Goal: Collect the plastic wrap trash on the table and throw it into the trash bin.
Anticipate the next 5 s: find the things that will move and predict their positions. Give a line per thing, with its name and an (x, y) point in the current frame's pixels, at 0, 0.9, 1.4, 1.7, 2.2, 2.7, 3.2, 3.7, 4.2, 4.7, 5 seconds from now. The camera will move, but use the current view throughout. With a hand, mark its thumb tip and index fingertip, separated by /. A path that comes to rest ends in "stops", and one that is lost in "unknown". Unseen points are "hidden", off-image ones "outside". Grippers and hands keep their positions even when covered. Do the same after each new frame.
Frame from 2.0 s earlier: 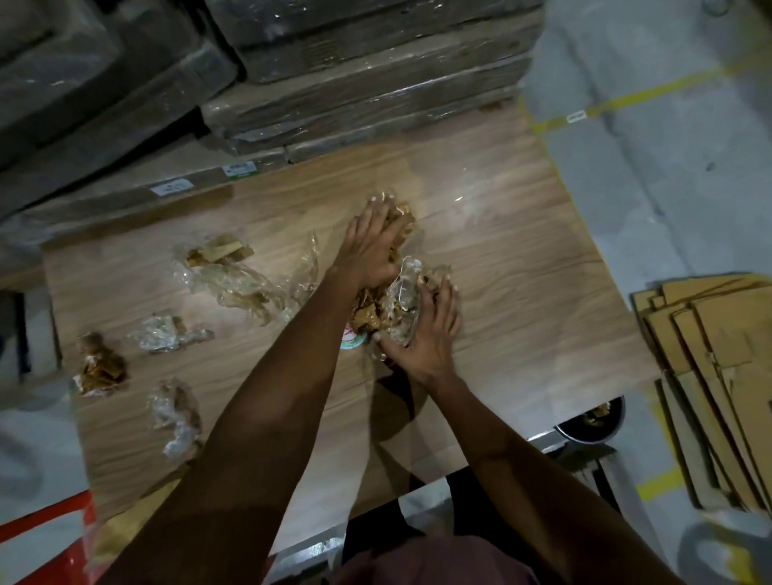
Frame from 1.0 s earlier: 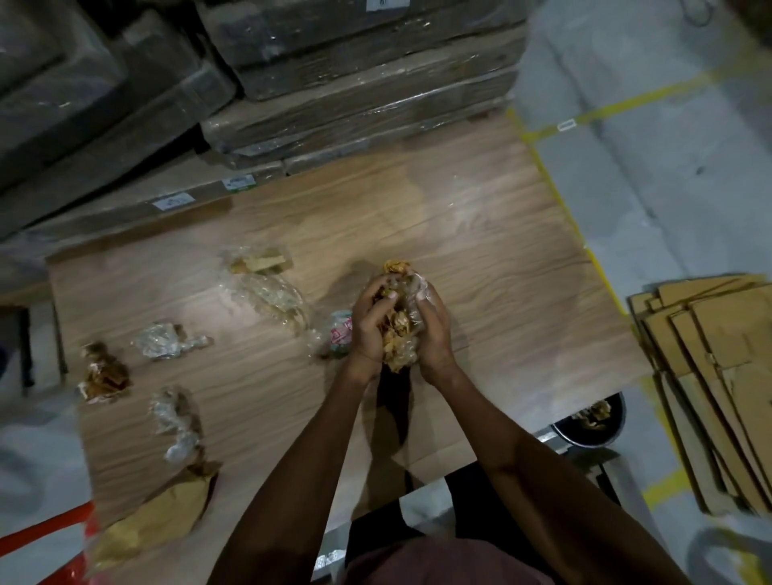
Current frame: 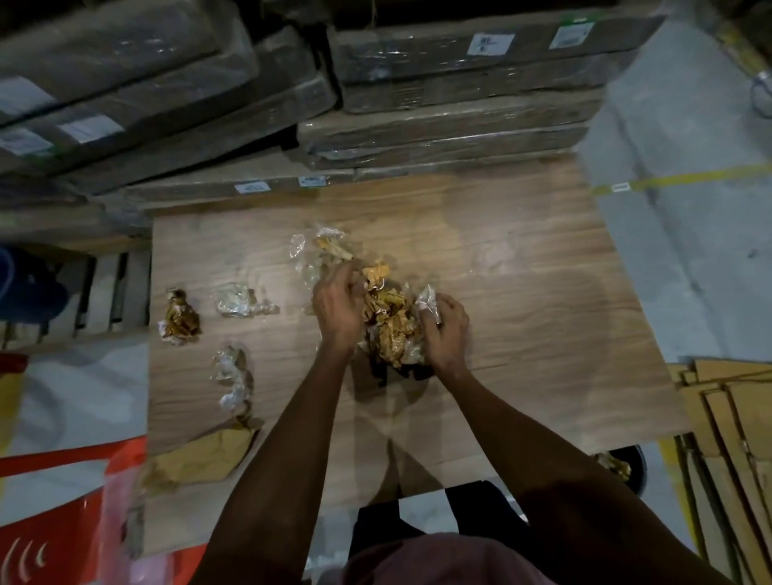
crumpled plastic wrap and brown tape bundle: (391, 320) (410, 304) (414, 291) (398, 318) (531, 417) outside (722, 477) (614, 457) (609, 459) (636, 473) (636, 473)
left hand: (360, 281)/(360, 265) (404, 290)/(417, 273) (413, 260)/(396, 241) (397, 295)/(390, 277) (537, 398)/(521, 351) outside (727, 467)/(724, 452) (618, 470)/(614, 449) (600, 442)/(599, 442) (622, 454)/(621, 457) (689, 483)/(690, 484)
right hand: (423, 306)/(426, 300) (418, 294)/(425, 288) (432, 263)/(427, 249) (410, 287)/(421, 270) (558, 396)/(556, 368) outside (753, 474)/(735, 467) (619, 458)/(628, 463) (610, 462)/(631, 470) (642, 489)/(654, 489) (701, 505)/(703, 499)

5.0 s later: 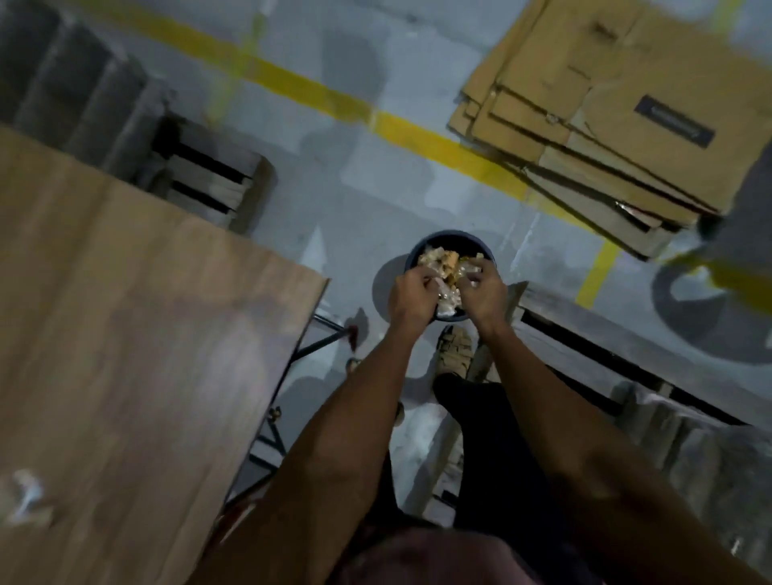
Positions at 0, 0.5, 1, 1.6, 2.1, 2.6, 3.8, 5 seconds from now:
small brown tape scrap: (1, 499) (1, 499) (1, 499) (1, 499) outside outside hidden hidden
left hand: (429, 282)/(437, 278) (239, 383)/(253, 375) outside outside outside outside outside outside
right hand: (464, 281)/(470, 268) (309, 369)/(309, 355) (111, 516)/(103, 509) (40, 542)/(35, 518) (5, 502)/outside outside outside outside

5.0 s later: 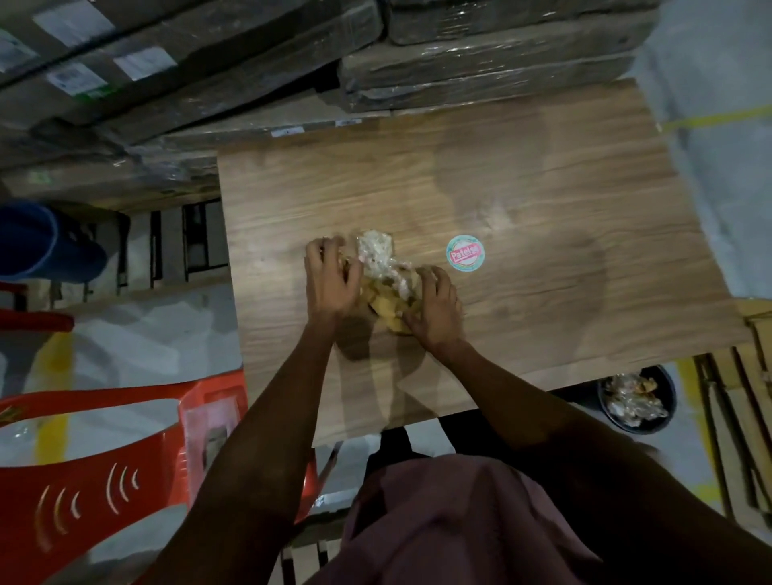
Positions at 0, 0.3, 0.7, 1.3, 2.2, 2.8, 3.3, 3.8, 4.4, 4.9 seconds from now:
brown packing scrap with plastic wrap: (386, 292) (403, 279) (424, 270) (418, 266) (448, 298) outside outside outside (674, 389) (652, 385)
left hand: (354, 258)/(343, 248) (364, 256)/(351, 224) (407, 264)/(404, 248) (408, 279)/(395, 238) (446, 290)/(446, 292) outside outside outside (694, 387)/(679, 388) (656, 386)/(658, 378)
right hand: (400, 313)/(422, 274) (431, 301)/(452, 276) (427, 293)/(451, 262) (437, 243)/(451, 219) (462, 299)/(456, 281) outside outside outside (691, 390)/(682, 387) (670, 386)/(665, 386)

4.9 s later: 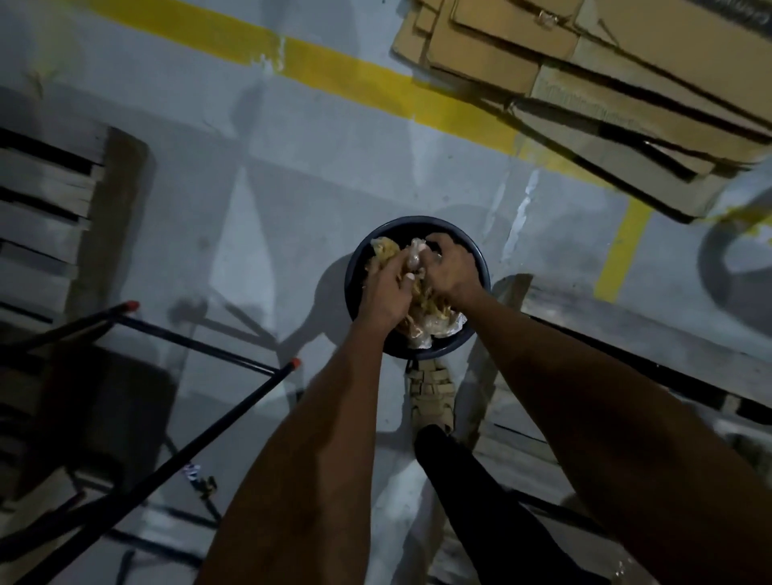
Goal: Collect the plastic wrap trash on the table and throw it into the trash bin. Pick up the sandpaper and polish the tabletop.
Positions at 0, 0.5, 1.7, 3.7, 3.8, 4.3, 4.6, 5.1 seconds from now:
brown packing scrap with plastic wrap: (408, 271) (394, 300) hidden hidden hidden hidden hidden hidden
left hand: (407, 275)/(406, 251) (381, 322)/(382, 292) unknown
right hand: (421, 250)/(426, 244) (461, 284)/(448, 269) unknown

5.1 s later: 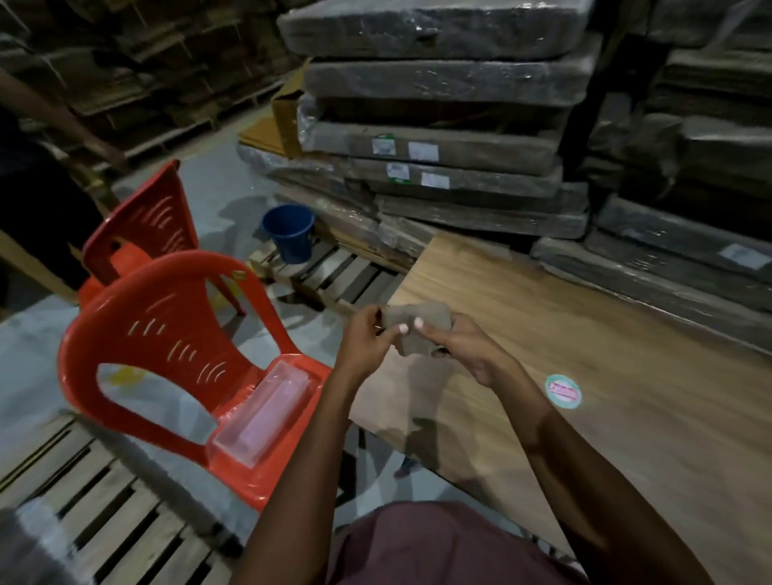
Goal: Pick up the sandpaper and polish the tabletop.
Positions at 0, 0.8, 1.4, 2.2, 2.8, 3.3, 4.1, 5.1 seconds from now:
gray sandpaper: (416, 328) (473, 287) (461, 315) (459, 244) (460, 231) (462, 241) (454, 232) (468, 242)
left hand: (404, 328)/(396, 320) (441, 292)/(442, 298) (455, 322)/(460, 320) (461, 265)/(458, 247) (463, 247)/(457, 238) (457, 252)/(457, 237) (453, 245)/(449, 231) (469, 265)/(465, 251)
right hand: (414, 316)/(413, 319) (474, 311)/(476, 306) (461, 355)/(451, 340) (509, 329)/(519, 330) stops

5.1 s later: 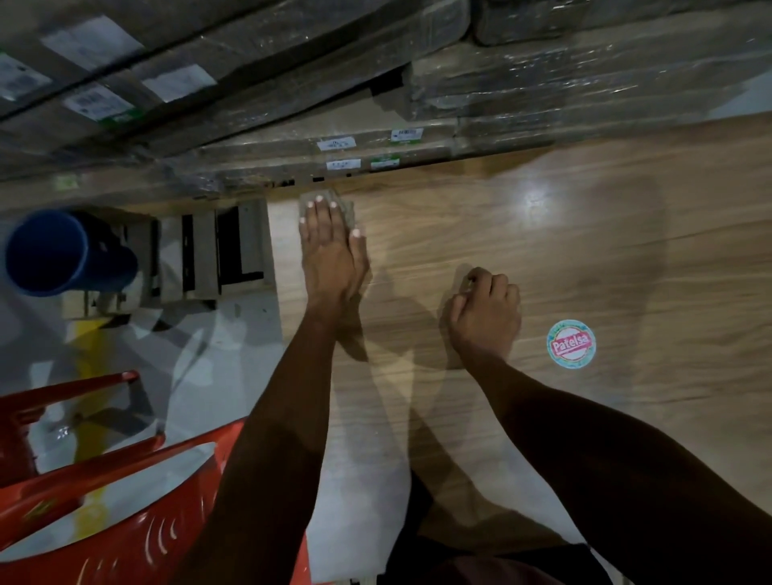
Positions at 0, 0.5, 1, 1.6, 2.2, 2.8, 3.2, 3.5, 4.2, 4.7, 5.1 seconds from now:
gray sandpaper: (327, 215) (332, 246) (304, 284) (331, 330) (376, 390) (386, 444) (377, 463) (322, 466) (355, 519) (354, 538) (384, 550)
left hand: (351, 232)/(328, 204) (360, 274)/(333, 238) (341, 302)/(303, 276) (372, 354)/(332, 324) (416, 424)/(379, 381) (419, 486)/(390, 438) (417, 507)/(383, 457) (359, 484)/(318, 452) (383, 550)/(357, 511) (381, 562)/(353, 526) (400, 576)/(374, 533)
right hand: (464, 299)/(478, 285) (464, 300)/(476, 284) (461, 300)/(476, 285) (465, 386)/(489, 358) (466, 391)/(490, 361) (467, 391)/(490, 362) (468, 392)/(492, 363) (468, 392)/(491, 363) (468, 394)/(492, 361) (469, 400)/(492, 365) (435, 505)/(438, 463)

